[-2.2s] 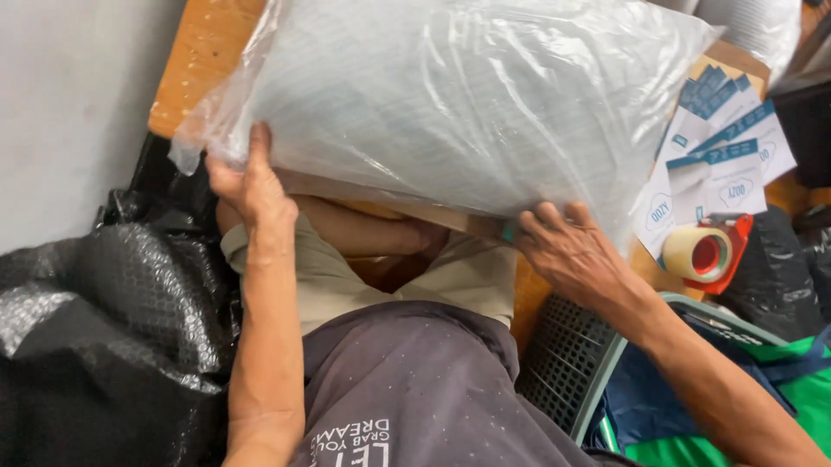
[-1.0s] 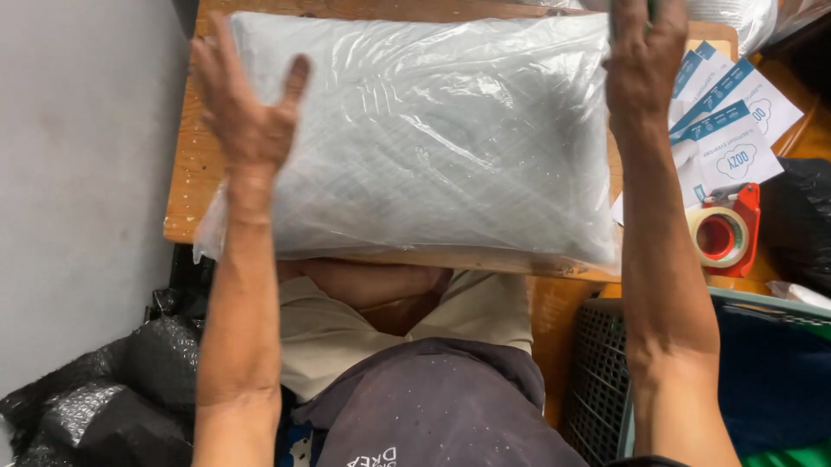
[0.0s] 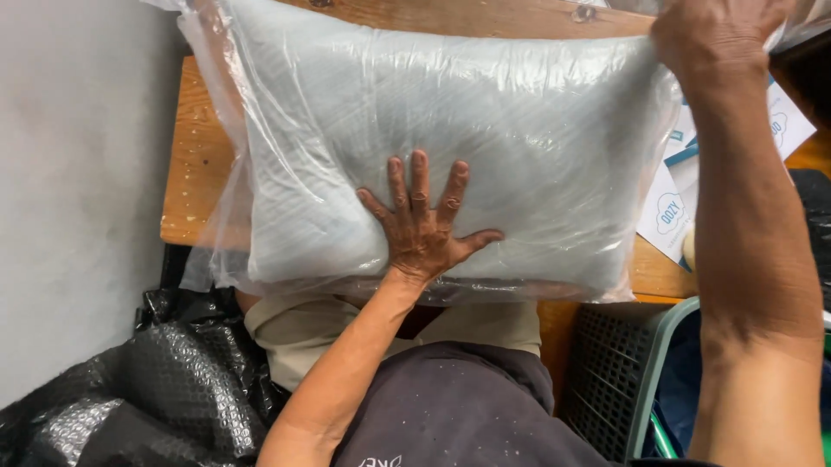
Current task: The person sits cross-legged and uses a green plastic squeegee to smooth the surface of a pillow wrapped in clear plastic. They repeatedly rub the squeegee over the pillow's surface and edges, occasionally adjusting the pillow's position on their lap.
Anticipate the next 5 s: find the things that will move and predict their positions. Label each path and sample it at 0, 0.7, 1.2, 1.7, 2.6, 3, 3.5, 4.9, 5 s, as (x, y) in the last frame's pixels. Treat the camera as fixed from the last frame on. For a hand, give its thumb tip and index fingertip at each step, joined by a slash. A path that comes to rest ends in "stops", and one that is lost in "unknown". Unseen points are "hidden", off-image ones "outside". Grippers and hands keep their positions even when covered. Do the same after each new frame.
white pillow in clear plastic bag: (441, 158) (454, 158) (441, 152) (476, 44) (460, 122) (445, 127) (486, 146) (487, 154) (493, 152)
green plastic squeegee brush: (300, 39) (173, 75) (707, 94) (659, 125) (567, 183) (686, 229) (267, 203) (696, 219) (706, 215)
left hand: (509, 239)/(462, 167) (492, 237)/(454, 172) (276, 27)/(206, 25) (168, 15)/outside (245, 187)/(227, 162) (221, 235)/(216, 200) (192, 251)/(206, 186) (476, 169)/(452, 108) (475, 172)/(451, 110)
right hand: (660, 21)/(653, 16) (234, 75)/(196, 33) (713, 93)/(693, 96) unknown

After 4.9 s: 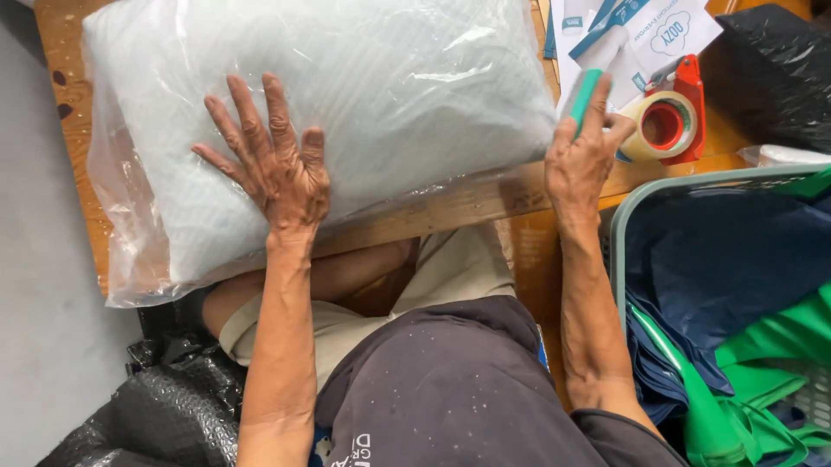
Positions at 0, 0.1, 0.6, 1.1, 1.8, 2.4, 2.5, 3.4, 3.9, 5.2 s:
white pillow in clear plastic bag: (325, 110) (324, 106) (325, 110) (335, 102) (319, 104) (305, 103) (303, 100) (306, 101) (306, 97) (314, 99)
green plastic squeegee brush: (584, 101) (573, 94) (476, 70) (421, 68) (560, 28) outside outside outside outside outside
left hand: (316, 129)/(268, 76) (310, 133)/(264, 78) (311, 154)/(263, 105) (274, 86)/(206, 21) (315, 112)/(245, 57) (327, 122)/(253, 61) (332, 117)/(257, 59) (370, 107)/(248, 35) (376, 112)/(250, 40) (374, 123)/(248, 64)
right hand: (568, 115)/(603, 71) (545, 122)/(597, 76) (466, 107)/(479, 54) (423, 107)/(433, 51) (549, 45)/(566, 12) (470, 9)/outside (509, 13)/outside outside outside (247, 8)/outside

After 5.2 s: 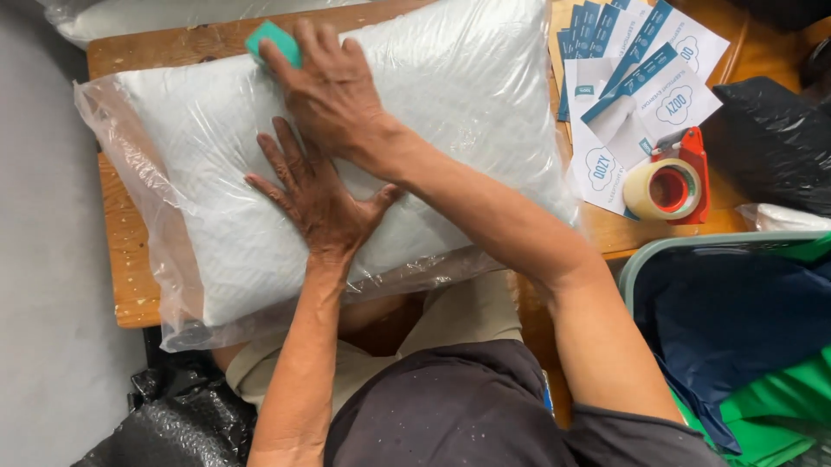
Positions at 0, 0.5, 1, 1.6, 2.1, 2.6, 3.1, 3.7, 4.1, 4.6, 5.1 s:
white pillow in clear plastic bag: (353, 158) (334, 162) (346, 160) (352, 157) (353, 164) (349, 163) (355, 165) (366, 170) (370, 167) (359, 162) (356, 196)
green plastic squeegee brush: (274, 45) (378, 22) (467, 2) (548, 82) (545, 85) (542, 88) (539, 91) hidden hidden (545, 309) (399, 234)
left hand: (406, 182)/(296, 124) (410, 186)/(299, 123) (409, 189)/(301, 126) (410, 193)/(299, 131) (414, 194)/(302, 134) (411, 193)/(302, 131) (408, 190)/(300, 130) (404, 193)/(300, 131) (406, 190)/(301, 128) (400, 188)/(298, 124) (416, 256)/(377, 190)
right hand: (299, 76)/(269, 41) (493, 13)/outside outside/(438, 7) (567, 81)/(571, 110) (401, 32)/(398, 45) unknown

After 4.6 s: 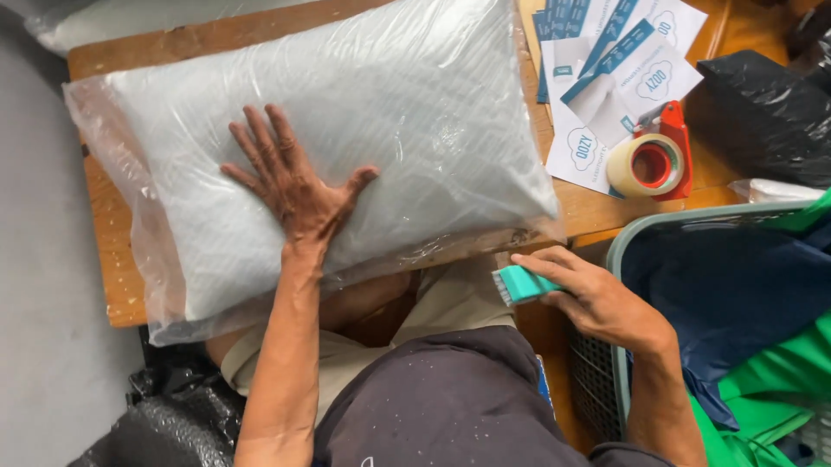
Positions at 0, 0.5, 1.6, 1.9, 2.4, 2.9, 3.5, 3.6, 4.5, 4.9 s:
white pillow in clear plastic bag: (331, 143) (317, 168) (322, 156) (324, 151) (338, 149) (328, 150) (334, 150) (332, 148) (333, 143) (323, 147)
green plastic squeegee brush: (526, 283) (367, 207) (145, 194) (314, 142) (155, 197) (374, 121) (146, 209) (97, 218) (144, 264) (254, 231)
left hand: (376, 168)/(268, 108) (390, 232)/(342, 164) (141, 203)/(141, 196) (342, 151)/(274, 132) (168, 201)/(141, 198) (372, 131)/(334, 101) (144, 209)/(145, 215) (119, 215)/(78, 216) (180, 252)/(111, 259) (284, 228)/(226, 226)
right hand: (545, 290)/(517, 252) (367, 243)/(332, 159) (378, 93)/(369, 47) (387, 85)/(374, 43) (384, 87)/(372, 46) (395, 82)/(379, 46) (387, 87)/(374, 45) stops

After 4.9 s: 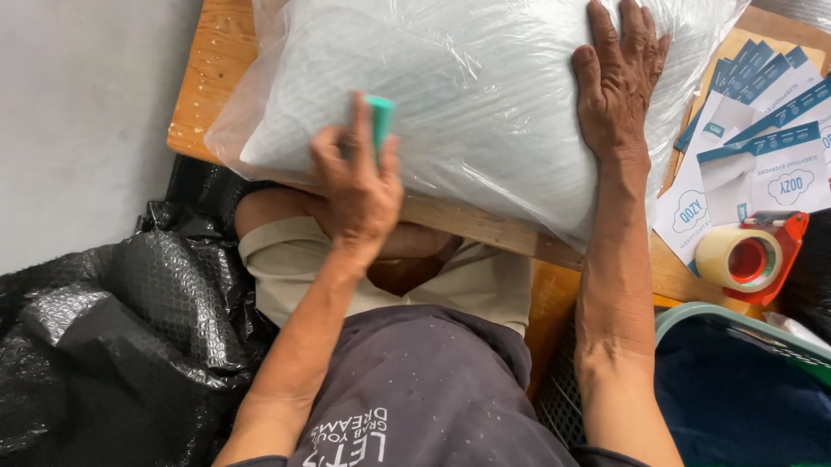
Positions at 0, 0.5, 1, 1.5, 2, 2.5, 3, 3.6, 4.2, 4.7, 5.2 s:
white pillow in clear plastic bag: (480, 80) (479, 81) (487, 95) (481, 95) (491, 99) (485, 87) (490, 93) (484, 98) (488, 101) (485, 96) (487, 104)
green plastic squeegee brush: (377, 127) (542, 217) (252, 114) (511, 237) (254, 128) (547, 78) (286, 28) (237, 42) outside outside outside
left hand: (398, 140)/(361, 108) (545, 211)/(543, 199) (267, 113)/(225, 90) (517, 243)/(514, 224) (275, 125)/(220, 102) (534, 81)/(533, 40) (294, 22)/(280, 24) (254, 39)/(232, 29) outside outside outside
right hand: (583, 52)/(594, 5) (584, 51)/(597, 1) (582, 53)/(593, 6) (585, 51)/(597, 3) (580, 53)/(594, 4) (587, 57)/(597, 9) (583, 53)/(624, 1) (629, 69)/(699, 59) (637, 74)/(696, 62) (636, 76)/(697, 62) (630, 76)/(695, 62)

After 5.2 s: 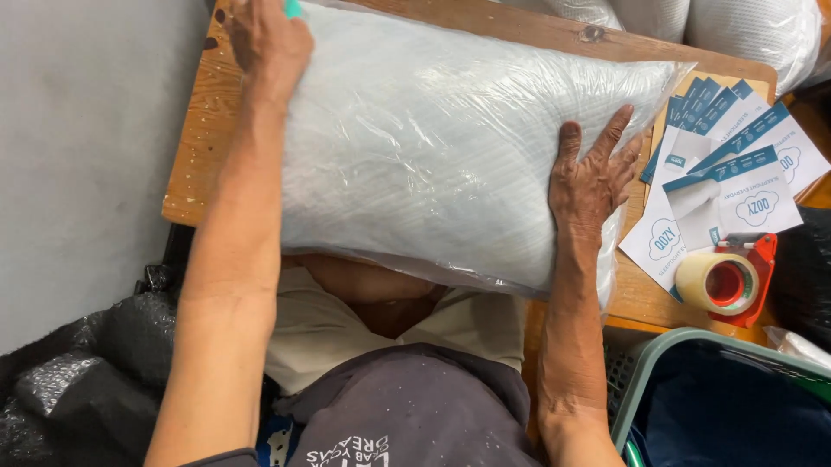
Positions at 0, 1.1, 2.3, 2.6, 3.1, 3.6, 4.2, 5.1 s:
white pillow in clear plastic bag: (448, 156) (442, 148) (432, 146) (428, 154) (423, 154) (357, 188) (402, 179) (378, 163)
green plastic squeegee brush: (292, 9) hidden (263, 31) (252, 128) (249, 284) (291, 299) (213, 219) (195, 218)
right hand: (572, 125)/(631, 107) (573, 127)/(633, 111) (463, 110)/(509, 61) (461, 110)/(505, 62) (462, 115)/(507, 67) (264, 332)/(237, 303) (240, 239)/(219, 215) (225, 207)/(218, 214)

